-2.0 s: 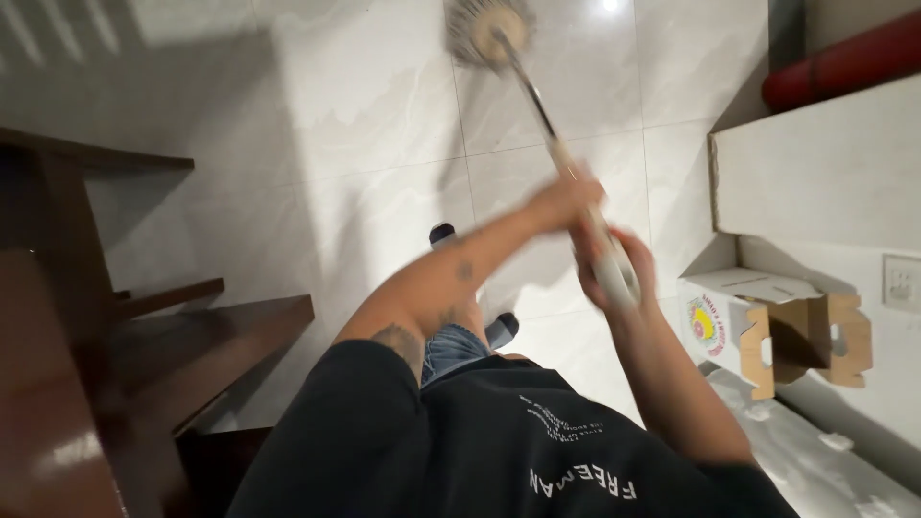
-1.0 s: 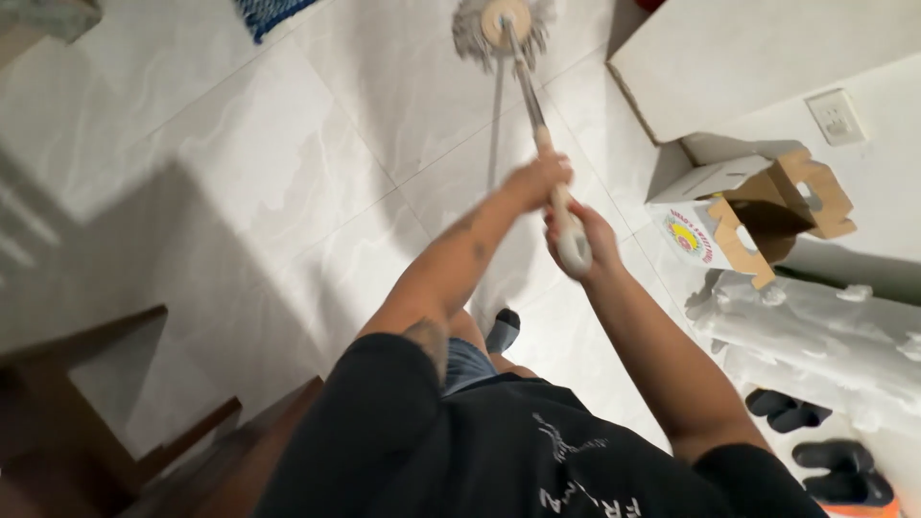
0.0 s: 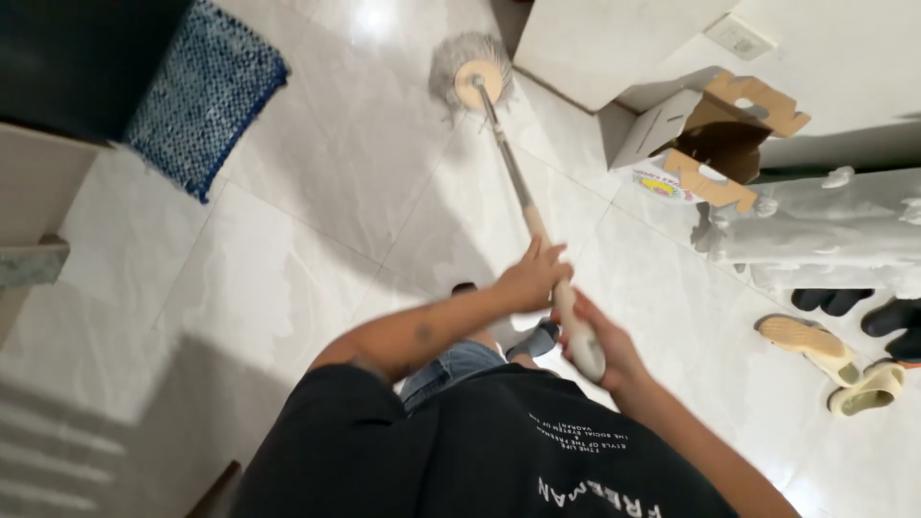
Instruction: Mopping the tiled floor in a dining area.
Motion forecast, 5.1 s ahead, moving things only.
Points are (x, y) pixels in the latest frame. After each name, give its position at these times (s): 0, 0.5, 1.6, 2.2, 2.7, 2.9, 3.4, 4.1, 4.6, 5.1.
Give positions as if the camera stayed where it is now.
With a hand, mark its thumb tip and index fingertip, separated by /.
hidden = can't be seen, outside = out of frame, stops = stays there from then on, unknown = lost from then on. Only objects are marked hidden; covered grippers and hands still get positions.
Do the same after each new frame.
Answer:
spin mop with beige handle: (524, 197) (552, 164) (699, 312) (779, 346) (763, 352) (765, 364) (709, 350) (624, 341) (589, 353) (600, 422)
left hand: (564, 269)/(566, 261) (586, 249)/(590, 235) (735, 365)/(740, 358) (800, 386)/(806, 383) (764, 396)/(766, 393) (775, 399)/(778, 397) (734, 352)/(734, 357) (638, 365)/(640, 360) (621, 372)/(620, 368) (658, 431)/(656, 428)
right hand: (580, 301)/(567, 284) (617, 267)/(592, 240) (769, 392)/(737, 360) (873, 437)/(835, 426) (780, 426)/(762, 416) (797, 428)/(775, 425) (777, 399)/(747, 391) (675, 432)/(650, 388) (671, 446)/(642, 393) outside/(694, 458)

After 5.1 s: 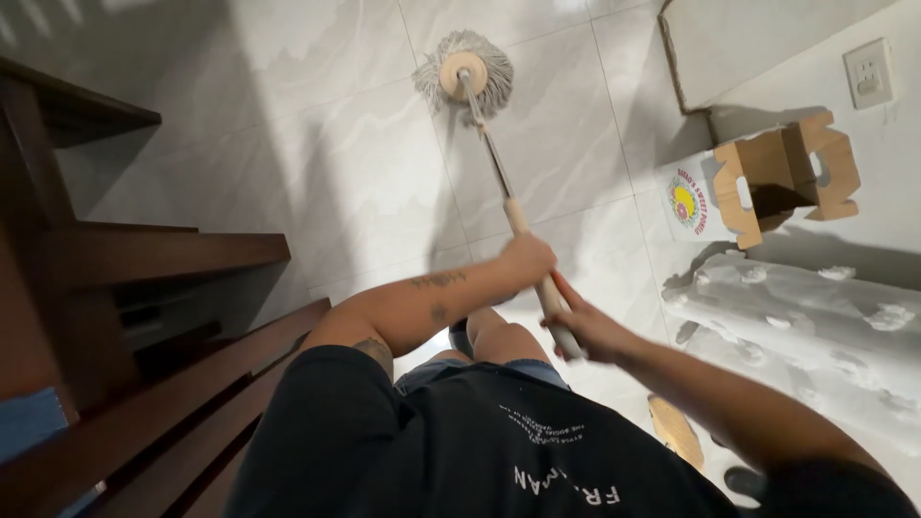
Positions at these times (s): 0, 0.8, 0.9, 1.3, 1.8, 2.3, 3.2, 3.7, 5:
spin mop with beige handle: (505, 190) (466, 147) (456, 144) (497, 217) (434, 171) (355, 149) (351, 251) (274, 240) (314, 202)
left hand: (535, 268)/(535, 268) (499, 215)/(502, 214) (482, 209)/(487, 206) (559, 299)/(563, 296) (471, 224)/(467, 208) (404, 196)/(405, 177) (434, 301)/(429, 291) (344, 256)/(336, 238) (372, 219)/(374, 212)
right hand: (550, 324)/(554, 271) (503, 247)/(508, 218) (481, 241)/(492, 213) (573, 343)/(575, 304) (482, 263)/(481, 238) (406, 227)/(412, 197) (430, 337)/(427, 307) (340, 292)/(342, 265) (360, 256)/(353, 258)

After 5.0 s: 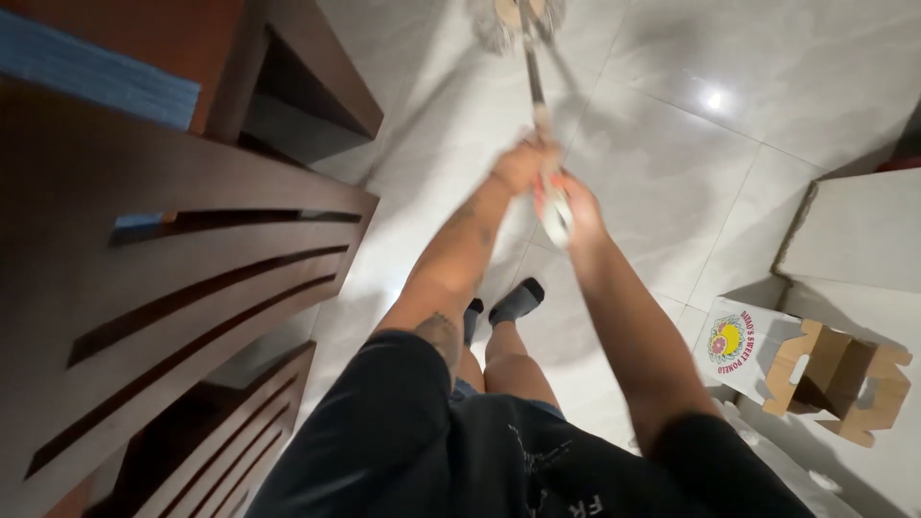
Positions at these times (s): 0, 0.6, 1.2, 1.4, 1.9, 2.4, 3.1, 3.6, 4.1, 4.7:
spin mop with beige handle: (538, 101) (606, 213) (582, 260) (599, 199) (676, 356) (721, 450) (752, 482) (690, 483) (699, 422) (668, 401)
left hand: (558, 153)/(556, 149) (613, 299)/(626, 290) (597, 348)/(597, 347) (599, 262)/(605, 263) (649, 424)/(656, 422) (684, 500)/(692, 503) outside/(710, 485) outside (681, 495)/(682, 487) (662, 463)/(664, 450)
right hand: (554, 175)/(543, 172) (636, 305)/(619, 300) (604, 384)/(597, 363) (609, 291)/(595, 280) (667, 469)/(646, 462) outside outside outside outside outside/(684, 506)

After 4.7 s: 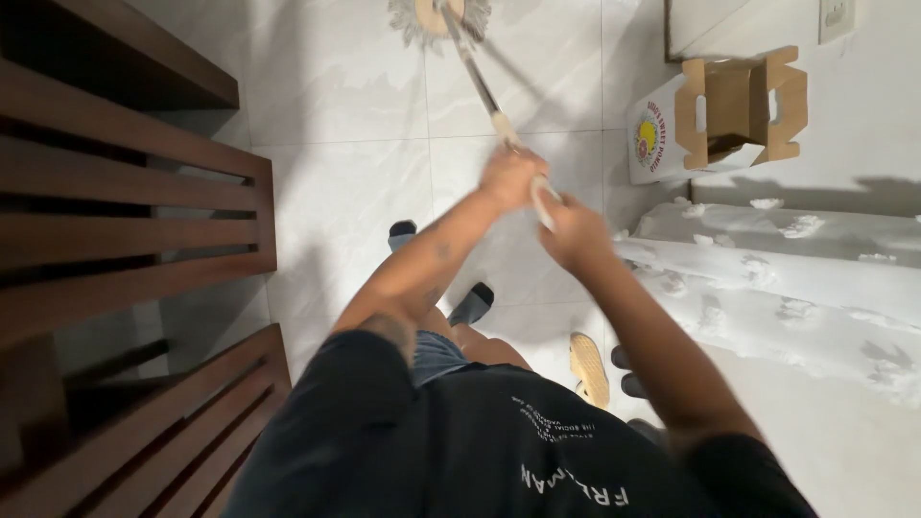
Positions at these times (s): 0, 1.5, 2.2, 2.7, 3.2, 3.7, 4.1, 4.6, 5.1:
spin mop with beige handle: (494, 111) (379, 133) (235, 57) (305, 123) (295, 143) (311, 129) (211, 100) (166, 70) (300, 19)
left hand: (540, 193)/(539, 182) (457, 199)/(456, 181) (323, 101)/(325, 92) (397, 172)/(393, 151) (393, 183)/(386, 176) (403, 137)/(399, 128) (308, 107)/(305, 100) (283, 77)/(271, 65) (417, 21)/(406, 3)
right hand: (544, 229)/(540, 190) (470, 232)/(451, 198) (315, 123)/(292, 98) (414, 198)/(385, 173) (415, 216)/(386, 192) (445, 139)/(414, 130) (316, 97)/(288, 90) (250, 43)/(231, 41) outside

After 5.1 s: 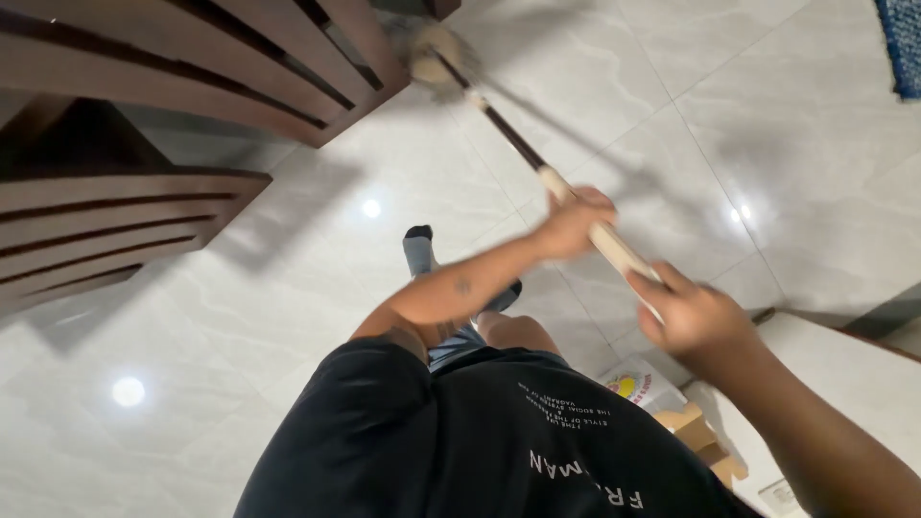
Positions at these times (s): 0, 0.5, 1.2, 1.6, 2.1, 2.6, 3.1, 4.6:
spin mop with beige handle: (540, 167) (559, 220) (502, 274) (447, 222) (440, 277) (470, 349) (507, 366) (653, 448)
left hand: (600, 247)/(608, 232) (603, 288)/(614, 278) (513, 336)/(523, 330) (459, 291)/(483, 278) (427, 334)/(452, 320) (451, 407)/(473, 401) (479, 427)/(499, 411) (598, 463)/(604, 456)
right hand: (648, 312)/(629, 274) (655, 385)/(640, 344) (497, 444)/(499, 412) (428, 353)/(425, 323) (380, 398)/(386, 375) (406, 485)/(415, 454) (439, 468)/(471, 440) (577, 502)/(596, 487)

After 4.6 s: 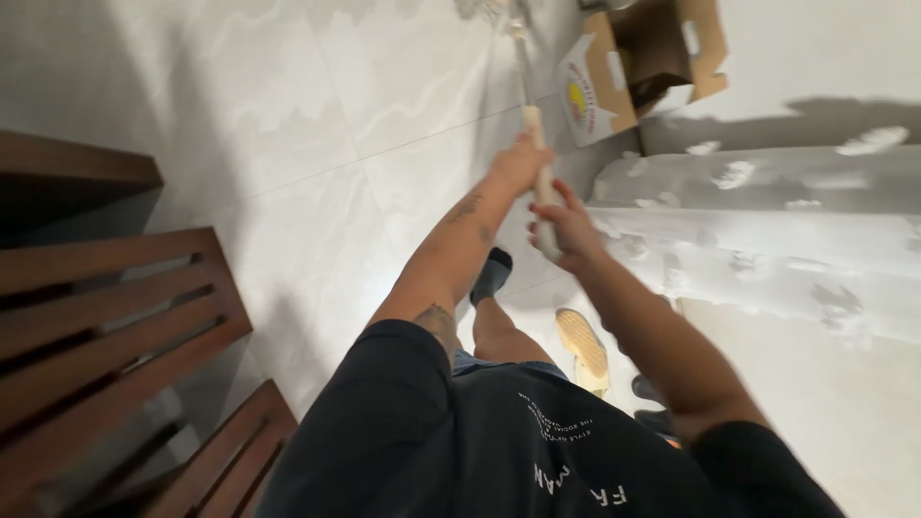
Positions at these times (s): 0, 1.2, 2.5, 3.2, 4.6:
spin mop with beige handle: (530, 105) (547, 313) (583, 489) (517, 388) (367, 268)
left hand: (548, 170)/(550, 161) (567, 362)/(571, 358) (609, 507)/(610, 497) (545, 417)/(547, 407) (431, 282)/(428, 270)
right hand: (541, 212)/(551, 184) (547, 451)/(559, 411) outside (555, 514)/(553, 493) (425, 372)/(413, 338)

